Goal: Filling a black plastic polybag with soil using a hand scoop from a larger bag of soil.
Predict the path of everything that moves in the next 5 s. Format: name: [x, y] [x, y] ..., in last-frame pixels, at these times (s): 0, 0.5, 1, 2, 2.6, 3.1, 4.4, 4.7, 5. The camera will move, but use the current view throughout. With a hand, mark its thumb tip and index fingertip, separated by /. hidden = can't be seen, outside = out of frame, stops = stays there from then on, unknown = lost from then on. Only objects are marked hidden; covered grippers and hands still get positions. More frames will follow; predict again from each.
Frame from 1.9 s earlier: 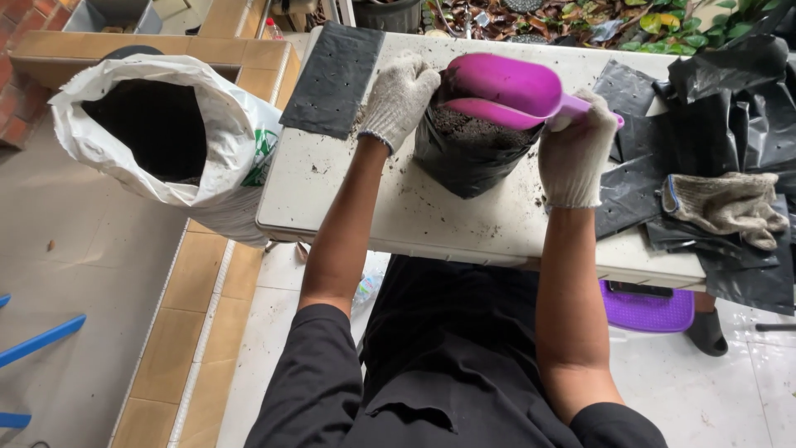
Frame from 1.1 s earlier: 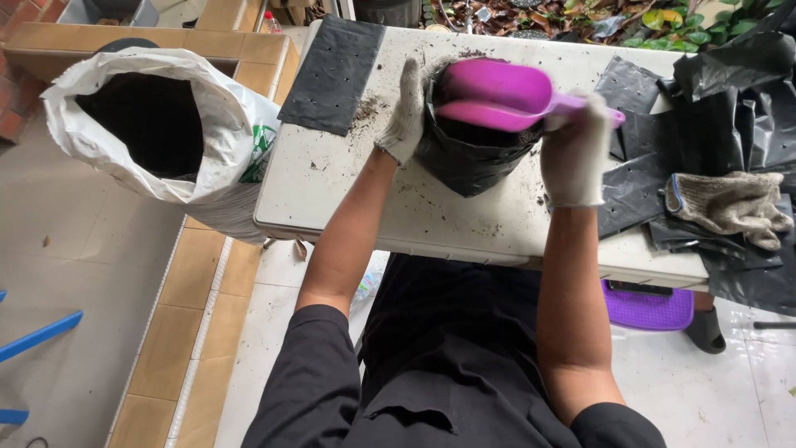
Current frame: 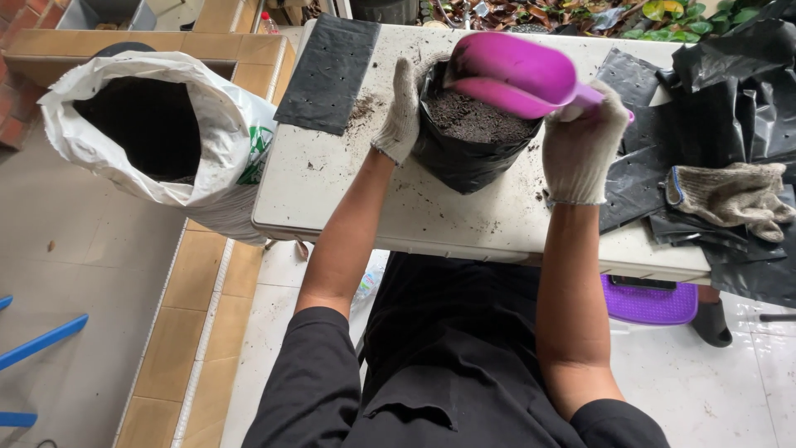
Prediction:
purple plastic hand scoop: [525, 77] [526, 80] [522, 86] [533, 73] [518, 75] [510, 81] [514, 71] [506, 82] [505, 86]
left hand: [414, 84]/[404, 57] [411, 80]/[406, 55] [410, 76]/[407, 58] [415, 83]/[413, 60] [399, 65]/[453, 60] [413, 85]/[400, 64] [410, 101]/[400, 66] [410, 98]/[403, 68] [411, 86]/[403, 64]
right hand: [583, 111]/[584, 121] [572, 107]/[558, 111] [567, 119]/[570, 118] [566, 108]/[557, 124] [575, 92]/[577, 109] [561, 95]/[547, 102] [554, 94]/[543, 99] [560, 93]/[544, 106] [566, 95]/[557, 110]

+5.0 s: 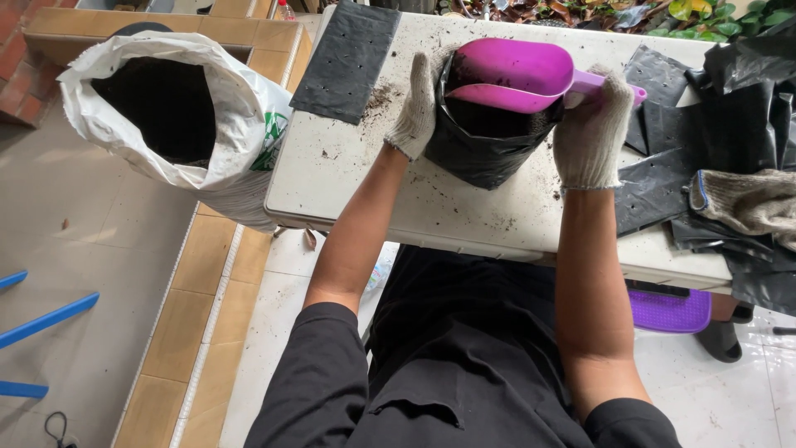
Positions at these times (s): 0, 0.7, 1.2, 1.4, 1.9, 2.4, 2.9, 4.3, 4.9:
purple plastic hand scoop: [524, 75] [535, 69] [531, 71] [525, 70] [524, 78] [518, 73] [536, 65] [563, 45] [539, 72]
left hand: [425, 74]/[417, 51] [427, 82]/[415, 52] [426, 75]/[422, 50] [416, 75]/[419, 55] [433, 79]/[422, 48] [424, 69]/[420, 47] [424, 77]/[418, 50] [448, 81]/[454, 93] [429, 68]/[465, 51]
right hand: [588, 85]/[578, 100] [583, 84]/[583, 93] [583, 86]/[573, 94] [586, 89]/[594, 99] [576, 97]/[571, 109] [588, 81]/[587, 101] [570, 96]/[572, 99] [597, 65]/[610, 71] [586, 83]/[588, 92]

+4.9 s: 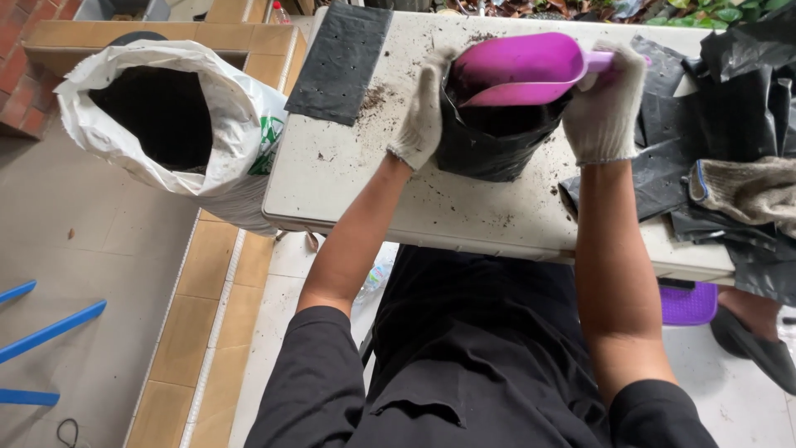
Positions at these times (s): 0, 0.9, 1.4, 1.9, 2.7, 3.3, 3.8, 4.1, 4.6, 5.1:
purple plastic hand scoop: [532, 70] [528, 83] [529, 74] [526, 78] [537, 81] [550, 56] [544, 56] [535, 45] [541, 43] [530, 77]
left hand: [421, 70]/[457, 51] [417, 65]/[455, 43] [411, 68]/[451, 56] [413, 67]/[456, 52] [422, 64]/[466, 48] [421, 65]/[469, 50] [424, 71]/[447, 55] [423, 82]/[423, 62] [418, 75]/[438, 62] [418, 72]/[438, 61]
right hand: [580, 79]/[582, 88] [581, 67]/[585, 90] [572, 74]/[561, 82] [578, 72]/[554, 86] [595, 82]/[595, 78] [586, 71]/[584, 87] [591, 67]/[596, 87] [619, 60]/[599, 84] [618, 53]/[604, 73] [586, 69]/[591, 88]

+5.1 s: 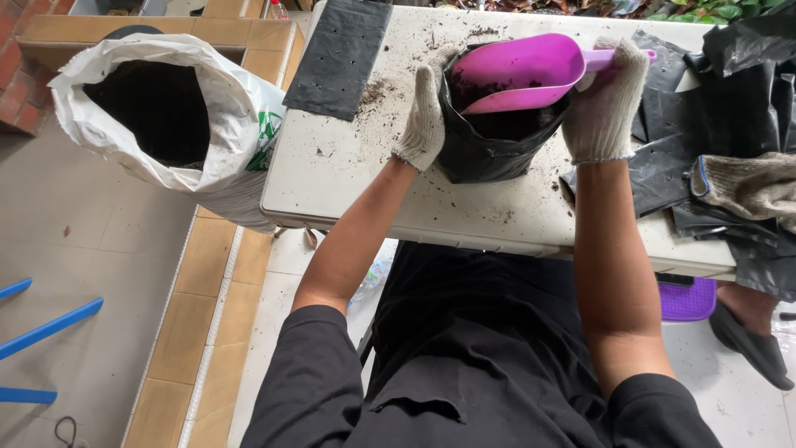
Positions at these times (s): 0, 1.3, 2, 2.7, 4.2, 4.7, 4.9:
purple plastic hand scoop: [532, 73] [553, 43] outside [162, 98] [183, 136] [181, 136] [170, 127]
black polybag filled with soil: [496, 127] [496, 115] [482, 109] stops
left hand: [419, 68]/[439, 57] [431, 74]/[433, 54] [369, 91]/[366, 68] [145, 162]/[126, 168] [160, 180]/[164, 183] [164, 181]/[166, 185] [162, 183]/[162, 178]
right hand: [589, 65]/[594, 85] [631, 76]/[612, 91] outside [174, 70]/[179, 66] [190, 132]/[211, 127] stops

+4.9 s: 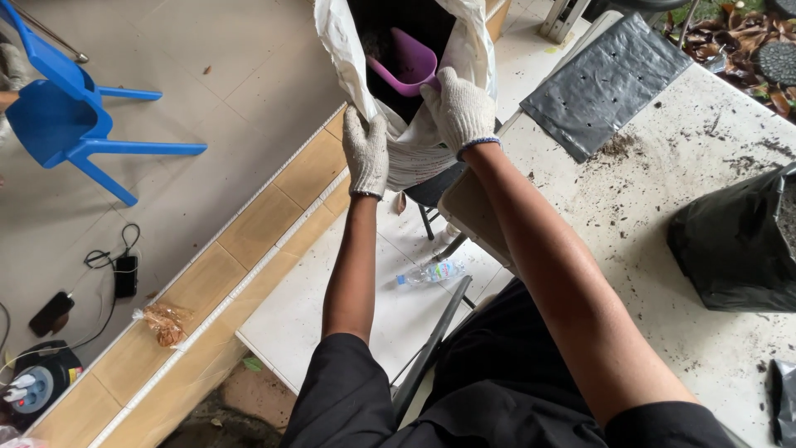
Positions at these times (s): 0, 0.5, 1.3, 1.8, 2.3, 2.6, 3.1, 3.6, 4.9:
purple plastic hand scoop: [407, 65] [413, 48] [421, 40] [422, 38] [417, 43] [421, 42] [455, 26] outside outside
black polybag filled with soil: [741, 241] [741, 241] [741, 241] [741, 241] [741, 241] [741, 241] [741, 241] [741, 241] [782, 280]
left hand: [374, 117]/[372, 110] [374, 119]/[372, 113] [376, 121]/[376, 116] [377, 120]/[377, 113] [379, 118]/[377, 112] [380, 119]/[377, 112] [432, 133]/[416, 110] [713, 187]/[713, 190] [772, 197]/[769, 153]
right hand: [424, 85]/[440, 89] [434, 75]/[442, 84] [438, 74]/[448, 84] [438, 73]/[448, 82] [435, 76]/[445, 83] [440, 75]/[445, 83] [474, 69]/[493, 82] outside outside

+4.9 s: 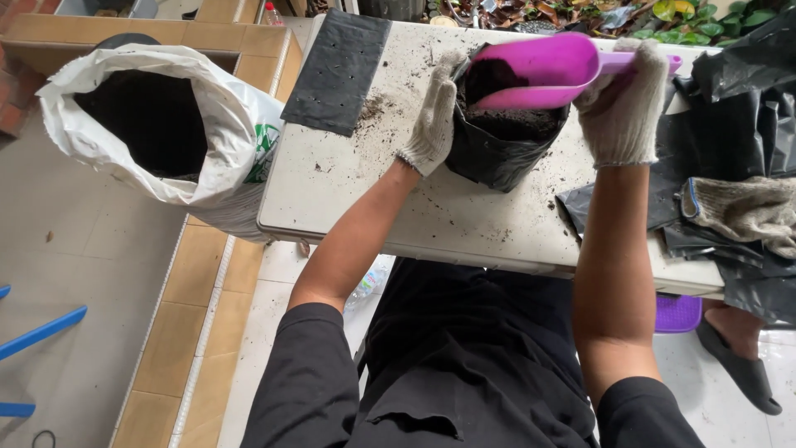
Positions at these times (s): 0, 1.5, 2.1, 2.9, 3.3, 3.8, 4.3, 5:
purple plastic hand scoop: [550, 71] [548, 70] [560, 60] [579, 71] [583, 58] [588, 55] [582, 54] [569, 61]
black polybag filled with soil: [501, 133] [503, 130] [504, 127] [502, 124] stops
left hand: [448, 83]/[449, 53] [448, 75]/[465, 47] [447, 95]/[459, 68] [446, 85]/[454, 59] [453, 73]/[461, 47] [452, 73]/[457, 57] [449, 76]/[442, 56] [449, 73]/[457, 49]
right hand: [632, 47]/[618, 77] [633, 34]/[617, 57] [647, 38]/[634, 59] [666, 49]/[663, 72] [669, 47]/[657, 57] [684, 41]/[661, 51] [675, 43]/[655, 64] [652, 49]/[648, 73]

